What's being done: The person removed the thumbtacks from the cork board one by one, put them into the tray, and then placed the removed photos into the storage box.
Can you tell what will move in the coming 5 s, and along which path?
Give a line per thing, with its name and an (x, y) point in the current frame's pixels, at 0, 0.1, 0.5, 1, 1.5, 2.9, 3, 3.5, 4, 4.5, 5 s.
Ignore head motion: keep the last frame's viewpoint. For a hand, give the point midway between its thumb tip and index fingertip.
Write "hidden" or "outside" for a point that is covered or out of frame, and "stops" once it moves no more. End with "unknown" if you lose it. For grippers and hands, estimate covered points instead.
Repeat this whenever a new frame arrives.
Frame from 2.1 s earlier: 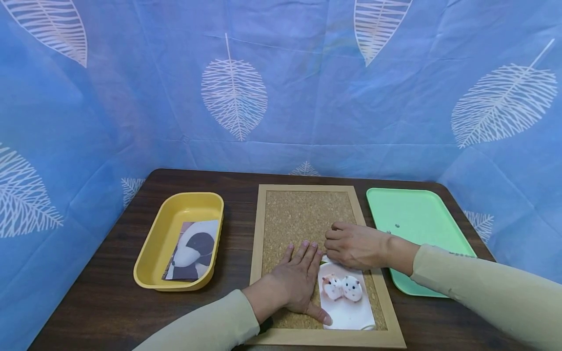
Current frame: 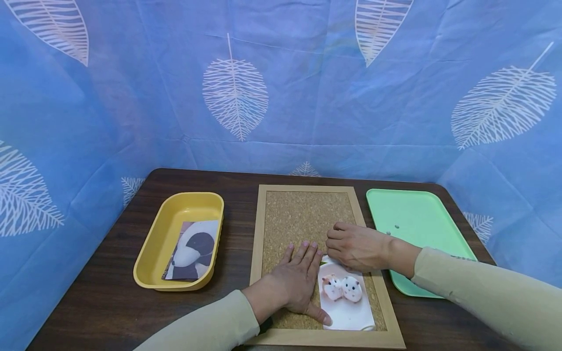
right hand: (340, 257) (340, 257) (341, 257) (344, 251) (351, 239) (423, 233) (423, 234) (422, 237) (410, 237) (371, 251) (356, 267)

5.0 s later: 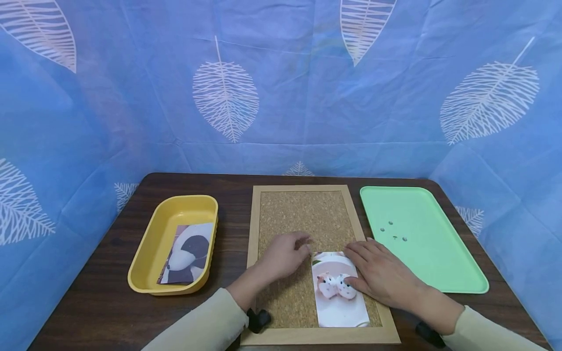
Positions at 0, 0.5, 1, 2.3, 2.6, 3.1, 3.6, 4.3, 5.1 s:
photo of two white toy animals: (338, 288) (338, 288) (338, 288) (338, 286) (338, 285) (332, 283) (321, 275) (307, 264) (285, 253)
left hand: (316, 242) (309, 243) (310, 244) (332, 260) (334, 266) (328, 264) (317, 256) (304, 245) (279, 233)

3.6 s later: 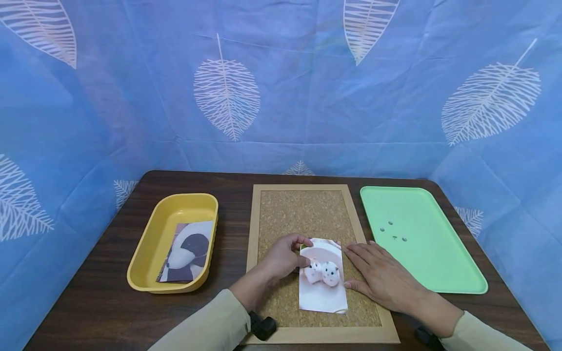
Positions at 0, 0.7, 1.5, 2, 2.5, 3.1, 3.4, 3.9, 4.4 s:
photo of two white toy animals: (321, 275) (308, 264) (285, 252) (252, 243) (227, 239) (185, 237) (173, 239) (181, 245) (186, 248)
left hand: (318, 256) (305, 245) (280, 232) (248, 223) (224, 220) (188, 217) (177, 218) (185, 225) (189, 228)

